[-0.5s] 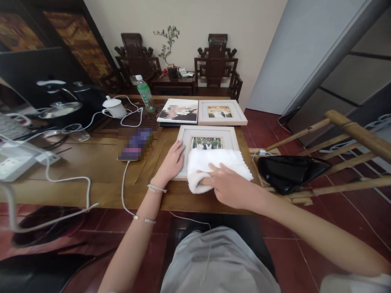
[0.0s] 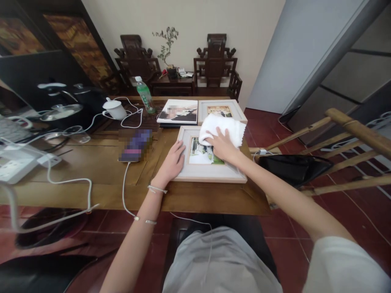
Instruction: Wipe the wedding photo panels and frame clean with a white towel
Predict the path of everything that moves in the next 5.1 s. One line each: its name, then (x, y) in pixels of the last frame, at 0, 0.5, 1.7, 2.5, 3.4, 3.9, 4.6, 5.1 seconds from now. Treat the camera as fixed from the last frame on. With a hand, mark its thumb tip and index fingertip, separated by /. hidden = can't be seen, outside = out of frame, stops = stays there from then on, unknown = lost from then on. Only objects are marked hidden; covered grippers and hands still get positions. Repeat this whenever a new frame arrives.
white towel: (222, 130) (210, 161) (227, 137) (234, 128) (210, 141) (217, 148) (226, 153) (230, 138)
right hand: (218, 146)/(204, 139) (209, 178)/(190, 177) (224, 152)/(208, 149) (231, 141)/(218, 139) (206, 155)/(190, 150) (219, 162)/(202, 163) (227, 170)/(208, 170) (228, 154)/(212, 151)

